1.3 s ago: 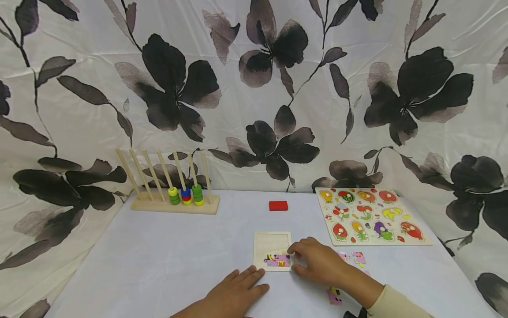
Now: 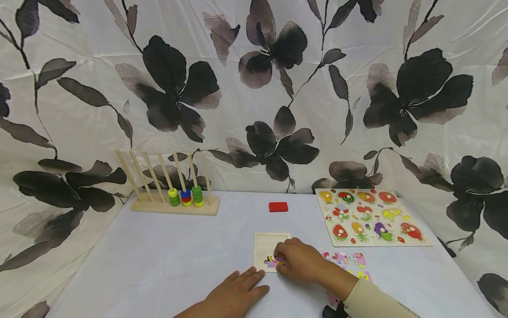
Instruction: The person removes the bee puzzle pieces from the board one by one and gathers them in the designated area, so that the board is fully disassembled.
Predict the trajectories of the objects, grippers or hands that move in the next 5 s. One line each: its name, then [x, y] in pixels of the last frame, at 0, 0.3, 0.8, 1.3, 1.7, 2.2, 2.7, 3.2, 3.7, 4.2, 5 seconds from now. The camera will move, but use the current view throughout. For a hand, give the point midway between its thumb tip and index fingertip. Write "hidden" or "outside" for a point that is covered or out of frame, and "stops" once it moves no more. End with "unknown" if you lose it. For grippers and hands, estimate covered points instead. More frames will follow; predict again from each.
pink jigsaw piece with black and yellow bee stripes: [271, 261] [271, 261] [271, 261] [269, 261] [268, 263] [267, 263] [268, 265] [272, 265] [292, 267] [308, 271] [333, 278]
right hand: [269, 262] [270, 261] [269, 262] [268, 261] [269, 264] [265, 266] [266, 266] [270, 266] [288, 269] [303, 272] [327, 281]

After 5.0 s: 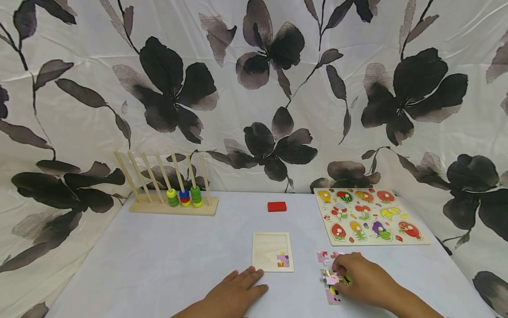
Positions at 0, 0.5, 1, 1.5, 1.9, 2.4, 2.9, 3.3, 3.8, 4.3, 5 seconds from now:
pink jigsaw piece with black and yellow bee stripes: [331, 277] [344, 283] [351, 293] [352, 297] stops
right hand: [326, 280] [339, 285] [346, 294] [346, 299] [346, 300] [342, 294] [319, 280] [301, 271] [286, 263] [275, 258] [274, 260]

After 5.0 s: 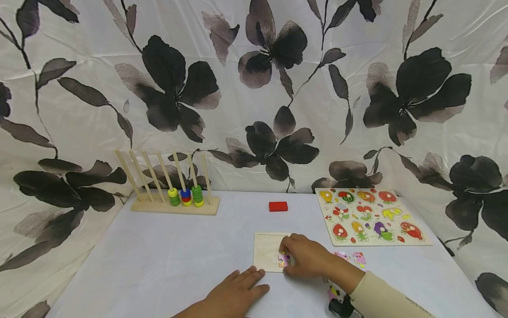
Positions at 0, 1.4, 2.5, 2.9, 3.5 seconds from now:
pink corner jigsaw piece with flower pattern: [284, 261] [318, 264] [357, 280] [367, 287] hidden
right hand: [276, 260] [307, 264] [344, 280] [353, 285] unknown

